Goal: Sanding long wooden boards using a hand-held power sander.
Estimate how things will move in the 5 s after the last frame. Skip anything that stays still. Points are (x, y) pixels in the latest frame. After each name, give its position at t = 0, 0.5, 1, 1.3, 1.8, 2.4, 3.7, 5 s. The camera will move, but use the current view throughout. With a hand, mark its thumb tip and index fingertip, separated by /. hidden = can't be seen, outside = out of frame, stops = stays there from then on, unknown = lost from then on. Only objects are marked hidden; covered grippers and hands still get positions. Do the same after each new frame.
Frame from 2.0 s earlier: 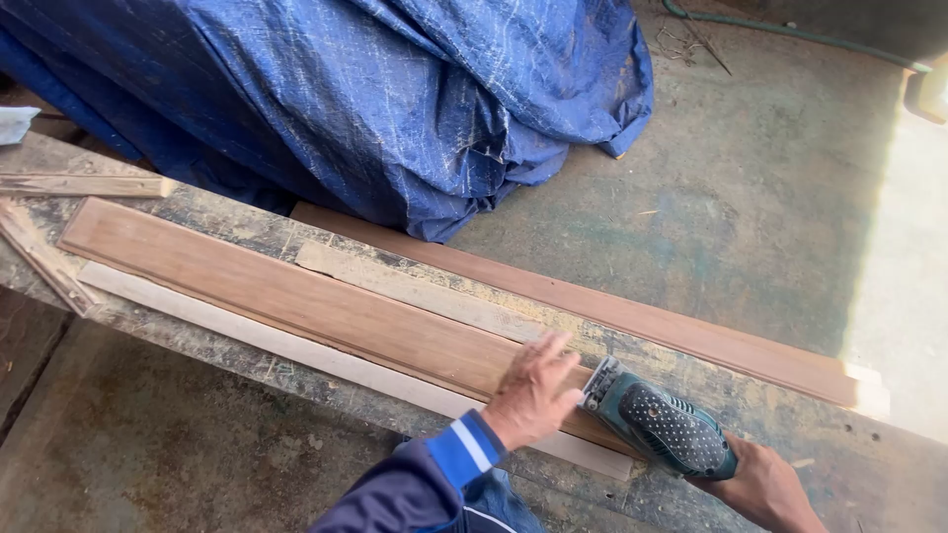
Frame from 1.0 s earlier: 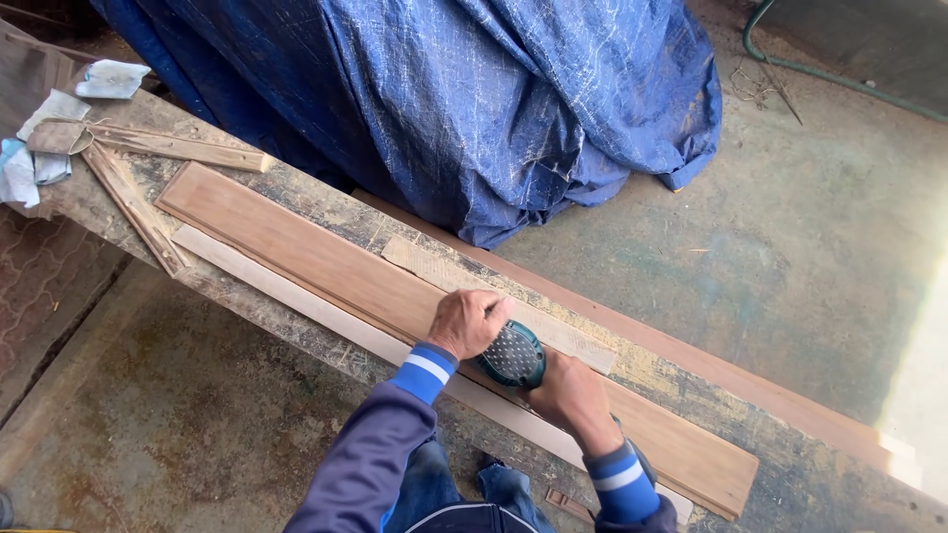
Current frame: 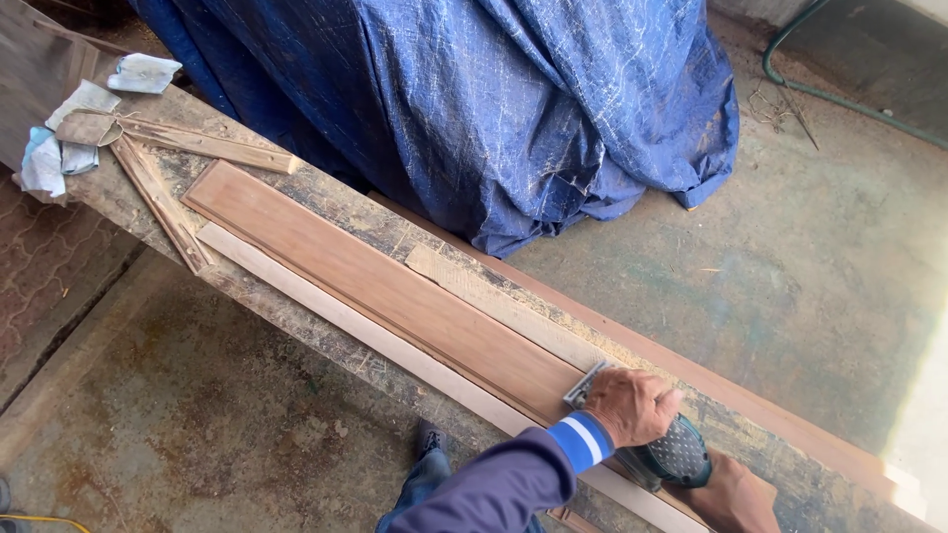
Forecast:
teal power sander: (656, 441) (492, 353) (400, 285) (418, 315) (572, 416) (779, 496) (684, 474) (617, 400)
left hand: (679, 391)/(659, 399) (488, 297)/(479, 319) (394, 228)/(387, 248) (412, 260)/(405, 275) (576, 369)/(558, 377) (815, 488)/(779, 456) (690, 444)/(672, 422) (630, 412)/(619, 362)
right hand: (666, 483)/(689, 469) (502, 392)/(524, 371) (411, 318)/(439, 304) (429, 348)/(453, 330) (583, 450)/(593, 413) outside/(796, 520) (693, 513)/(705, 484) (628, 432)/(646, 412)

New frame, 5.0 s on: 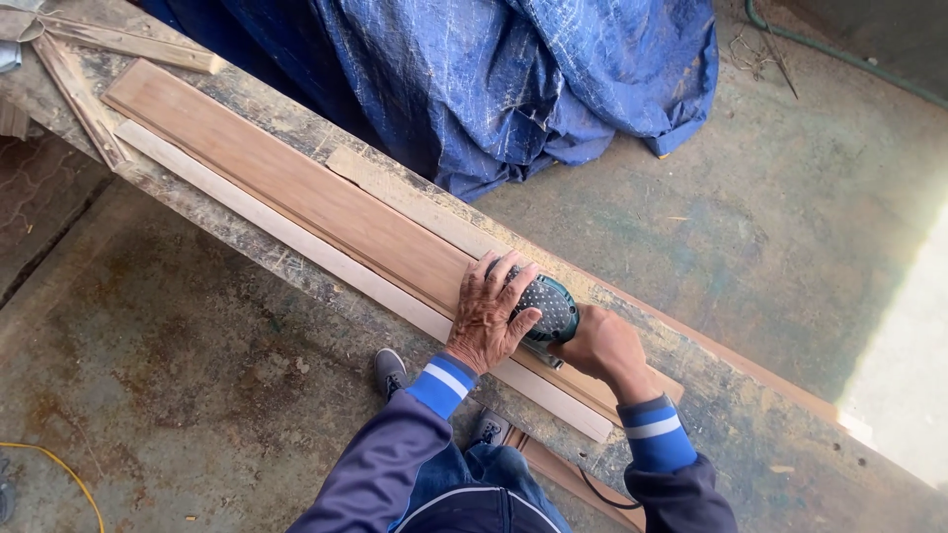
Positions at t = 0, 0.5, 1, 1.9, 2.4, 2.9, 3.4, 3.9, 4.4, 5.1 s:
teal power sander: (536, 308) (626, 358) (670, 420) (580, 350) (686, 424) (668, 416) (680, 388) (627, 364) (473, 282) (290, 206)
left hand: (541, 312)/(533, 264) (638, 369)/(633, 312) (698, 377)/(663, 374) (567, 286)/(564, 305) (682, 360)/(664, 382) (665, 354)/(648, 376) (675, 329)/(659, 348) (617, 301)/(605, 320) (455, 218)/(455, 241) (283, 151)/(288, 175)
right hand: (550, 344)/(573, 327) (634, 398)/(650, 388) (681, 464)/(703, 454) (596, 391)/(617, 372) (699, 467)/(712, 446) (679, 458)/(695, 436) (694, 436)/(706, 414) (647, 405)/(661, 375) (492, 322)/(512, 305) (321, 241)/(333, 234)

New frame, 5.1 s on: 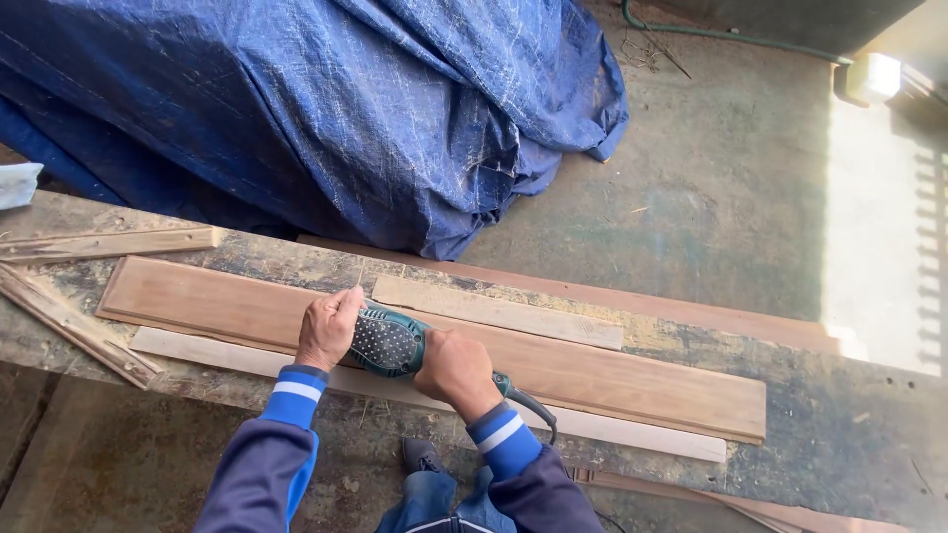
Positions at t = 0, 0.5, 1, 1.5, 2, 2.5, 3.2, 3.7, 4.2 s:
teal power sander: (382, 341) (528, 347) (707, 367) (689, 369) (513, 338) (320, 321) (453, 356) (517, 374) (471, 369)
left hand: (356, 288)/(360, 308) (498, 289)/(498, 318) (691, 309)/(686, 337) (672, 311)/(665, 331) (480, 281)/(483, 305) (306, 260)/(314, 278) (440, 291)/(433, 321) (502, 314)/(499, 330) (452, 309)/(446, 335)
right hand: (432, 365)/(435, 352) (555, 374)/(561, 352) (725, 404)/(734, 385) (709, 402)/(713, 374) (539, 369)/(553, 348) (353, 346)/(364, 333) (466, 393)/(487, 377) (528, 410)/(541, 381) (481, 407)/(499, 375)

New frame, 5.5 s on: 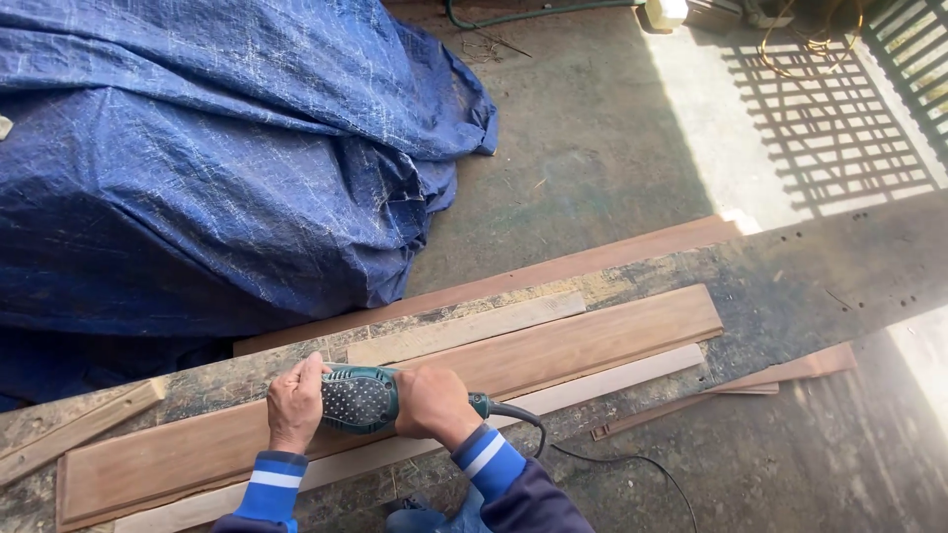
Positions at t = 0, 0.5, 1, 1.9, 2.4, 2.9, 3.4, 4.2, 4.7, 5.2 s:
teal power sander: (357, 398) (443, 377) (614, 312) (632, 283) (544, 313) (559, 309) (639, 287) (497, 339) (574, 313) (669, 277)
left hand: (315, 356)/(326, 372) (399, 340)/(406, 350) (582, 269)/(580, 285) (606, 255)/(598, 263) (502, 291)/(501, 297) (521, 287)/(519, 294) (617, 261)/(605, 271) (440, 306)/(453, 329) (522, 281)/(534, 307) (634, 232)/(640, 254)
right hand: (411, 411)/(408, 398) (488, 389)/(480, 376) (639, 330)/(637, 310) (660, 297)/(654, 278) (578, 326)/(569, 304) (596, 324)/(587, 305) (669, 305)/(663, 287) (531, 353)/(527, 327) (606, 332)/(607, 315) (697, 300)/(695, 284)

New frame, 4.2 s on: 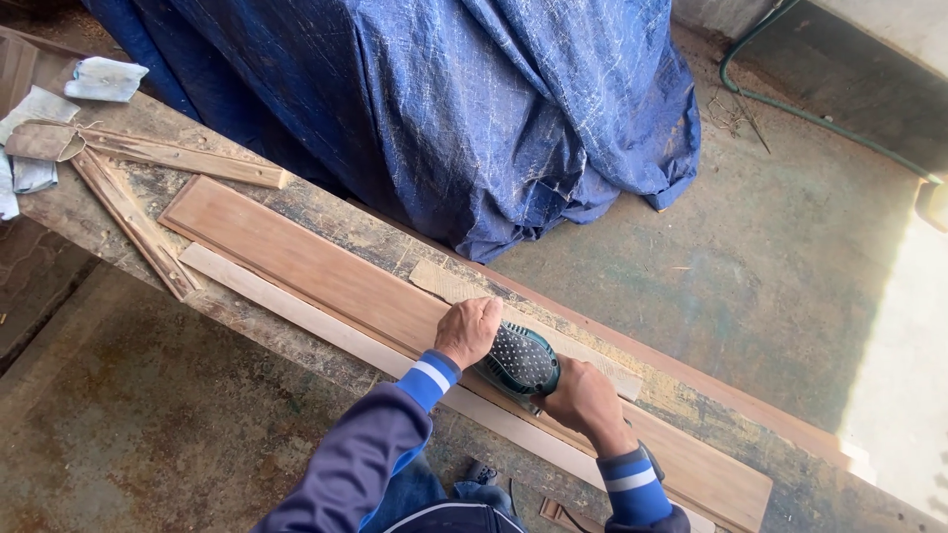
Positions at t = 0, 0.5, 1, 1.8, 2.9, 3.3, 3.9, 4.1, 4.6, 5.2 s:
teal power sander: (517, 360) (601, 401) (721, 455) (620, 437) (398, 301) (364, 267) (281, 223) (243, 212) (227, 218) (400, 310)
left hand: (496, 295)/(492, 321) (580, 335)/(572, 364) (723, 386)/(711, 410) (610, 377)/(605, 394) (366, 236)/(375, 263) (329, 212)/(339, 229) (267, 182)/(268, 189) (231, 173)/(237, 179) (216, 172)/(229, 189) (395, 245)/(385, 276)
right hand: (533, 396)/(550, 374) (614, 442)/(629, 430) (729, 499)/(744, 484) (635, 472)/(647, 451) (414, 339)/(433, 318) (379, 300)/(397, 280) (289, 251)/(313, 235) (251, 232)/(273, 222) (247, 244)/(259, 239) (403, 345)/(431, 335)

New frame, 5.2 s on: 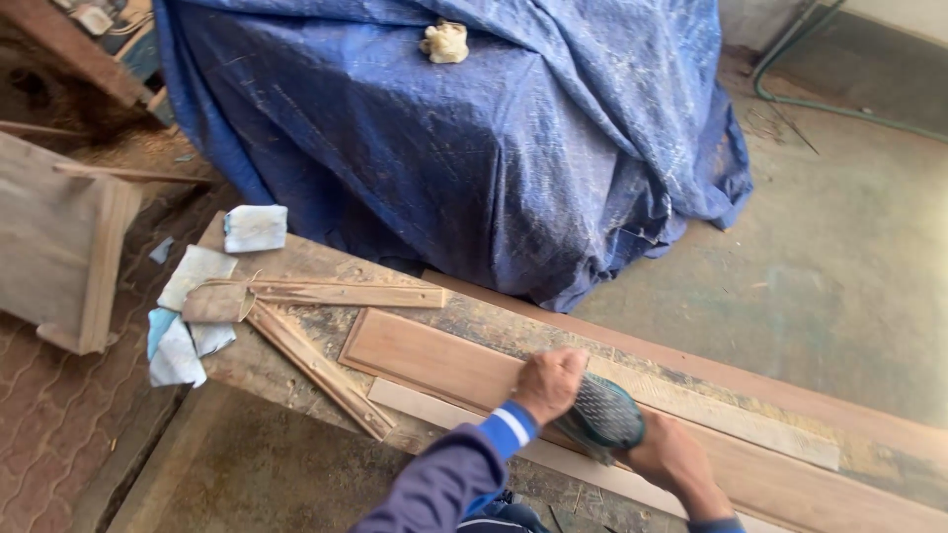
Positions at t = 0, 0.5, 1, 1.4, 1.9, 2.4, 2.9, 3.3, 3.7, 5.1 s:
teal power sander: (595, 413) (648, 431) (522, 386) (414, 346) (374, 344) (510, 395) (564, 415) (473, 390) (366, 347) (360, 322)
left hand: (577, 349)/(567, 379) (637, 370)/(631, 382) (496, 320)/(496, 350) (377, 287)/(392, 311) (332, 288)/(346, 314) (468, 340)/(470, 373) (533, 361)/(530, 390) (431, 336)/(436, 367) (320, 296)/(330, 327) (329, 274)/(332, 289)
right hand: (612, 451)/(628, 430) (665, 469)/(672, 439) (540, 418)/(559, 399) (431, 380)/(451, 354) (391, 373)/(411, 341) (528, 427)/(532, 389) (591, 446)/(584, 398) (490, 418)/(503, 389) (389, 378)/(406, 352) (377, 351)/(391, 324)

